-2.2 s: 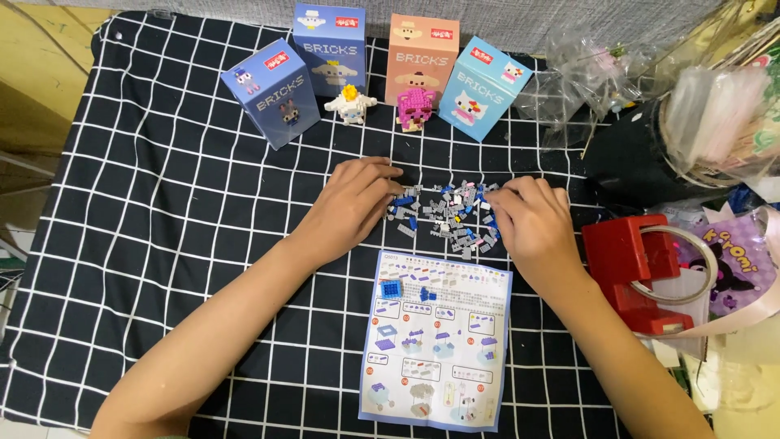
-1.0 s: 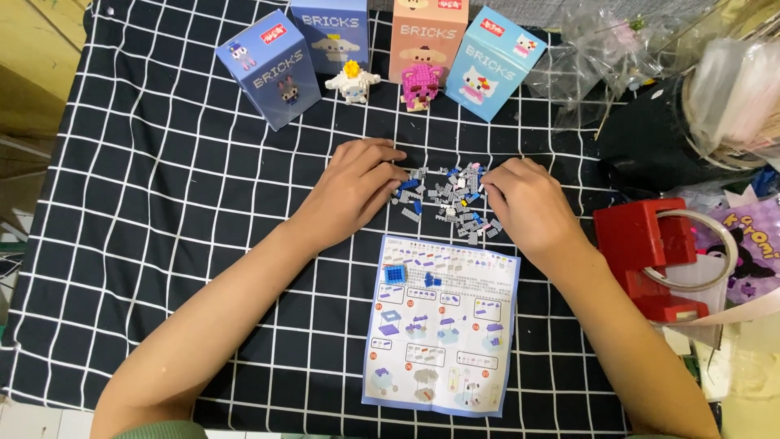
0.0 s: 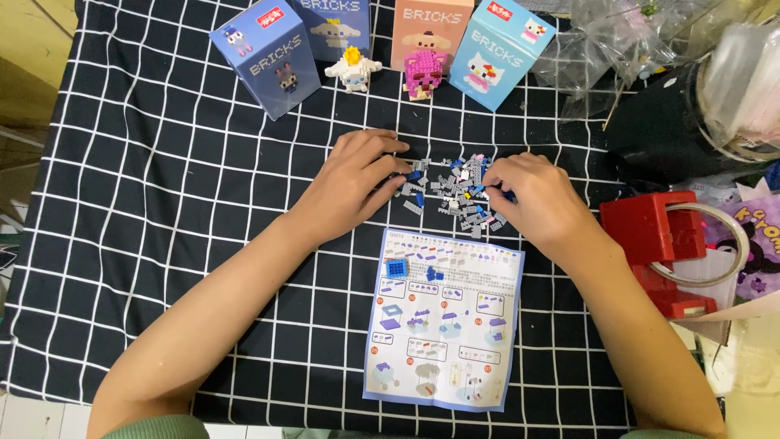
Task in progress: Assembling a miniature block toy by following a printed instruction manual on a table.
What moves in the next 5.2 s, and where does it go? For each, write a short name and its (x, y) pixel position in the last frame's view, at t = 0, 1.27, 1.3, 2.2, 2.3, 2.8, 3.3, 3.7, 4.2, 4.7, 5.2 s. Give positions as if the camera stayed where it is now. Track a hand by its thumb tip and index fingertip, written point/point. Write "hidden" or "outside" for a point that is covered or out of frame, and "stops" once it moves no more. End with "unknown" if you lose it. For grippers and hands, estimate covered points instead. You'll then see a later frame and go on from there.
small blue brick: hidden (480, 211) (482, 211) (514, 218) (538, 211) (532, 208) (526, 206) (522, 205) hidden hidden hidden
right hand: (493, 189)/(489, 188) (495, 220)/(489, 212) (498, 220)/(491, 215) (521, 228)/(512, 223) (548, 216)/(538, 221) (536, 215)/(547, 232) (527, 208)/(538, 222) (528, 210)/(530, 213) (512, 194)/(506, 199) (509, 199)/(505, 202) (492, 197)/(484, 195)

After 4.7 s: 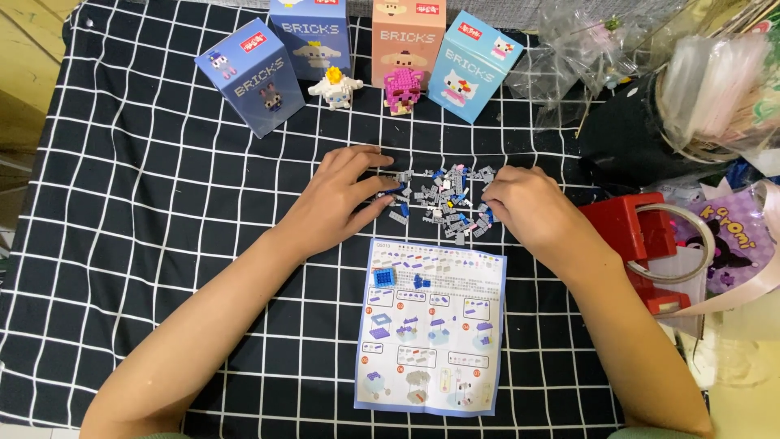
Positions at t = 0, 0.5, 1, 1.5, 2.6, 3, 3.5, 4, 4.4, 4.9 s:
small blue brick: hidden hidden (427, 232) (424, 223) (412, 225) (417, 238) stops
left hand: (392, 199)/(394, 189) (396, 198)/(400, 193) (423, 236)/(428, 230) (421, 227)/(427, 220) (412, 230)/(410, 228) (407, 239)/(403, 239) stops
right hand: (490, 206)/(487, 209) (472, 205)/(464, 203) (438, 233)/(427, 232) (444, 224)/(428, 224) (436, 247)/(435, 246) (433, 247)/(432, 252) (432, 241)/(435, 241) (431, 240)/(425, 240) (421, 238)/(413, 233) (421, 245)/(412, 227)

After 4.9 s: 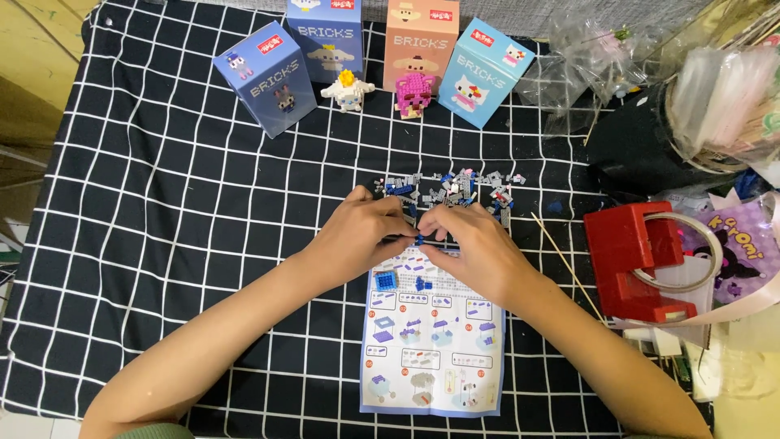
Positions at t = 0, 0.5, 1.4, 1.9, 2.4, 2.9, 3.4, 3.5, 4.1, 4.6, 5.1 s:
left hand: (409, 241)/(409, 240) (410, 243)/(410, 238) (382, 176)/(383, 172) (378, 173)/(380, 170) (383, 176)/(383, 173) (389, 183)/(389, 181) (380, 227)/(384, 221) (378, 223)/(382, 218) stops
right hand: (429, 248)/(421, 229) (427, 239)/(416, 224) (457, 182)/(448, 177) (455, 182)/(455, 179) (449, 244)/(441, 246) (450, 255)/(445, 257) (451, 244)/(448, 247) (452, 243)/(448, 246) (454, 242)/(448, 233) (501, 203)/(484, 194) (496, 202)/(479, 190)

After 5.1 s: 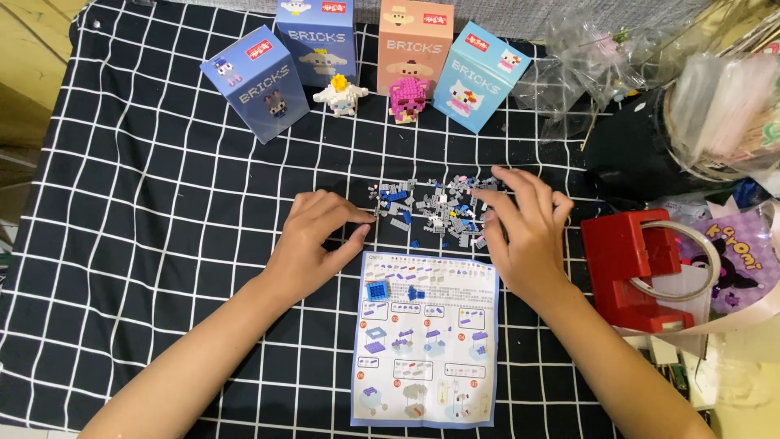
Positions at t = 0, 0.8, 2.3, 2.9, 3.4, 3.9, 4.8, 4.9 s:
left hand: (370, 227)/(372, 224) (382, 245)/(378, 246) stops
right hand: (492, 209)/(475, 198) (457, 184)/(443, 184) (463, 260)/(455, 258) (477, 254)/(470, 255) (455, 251)/(453, 254) (452, 249)/(446, 243) stops

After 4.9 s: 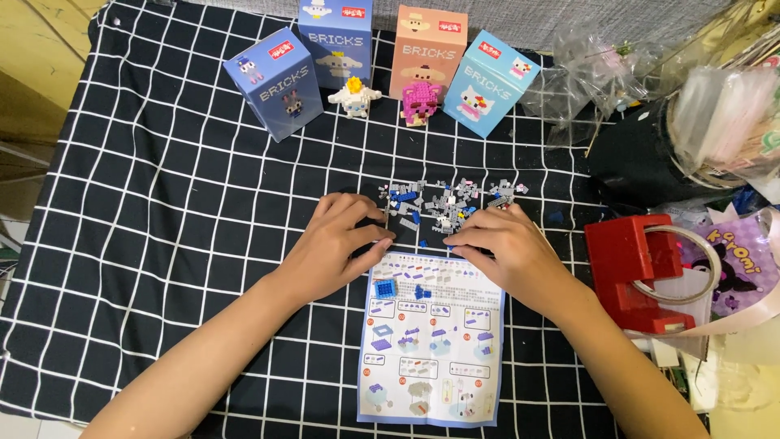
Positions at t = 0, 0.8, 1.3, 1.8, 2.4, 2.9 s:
small blue brick: (451, 248) (450, 247) (450, 263) (423, 318) (420, 313) (420, 312)
left hand: (393, 242)/(387, 243) (393, 244)/(387, 244) (399, 264)/(389, 266) stops
right hand: (457, 248)/(451, 247) (456, 250)/(452, 246) (455, 272)/(448, 265) (424, 320)/(429, 322) (421, 315)/(422, 317) (462, 287)/(456, 287)

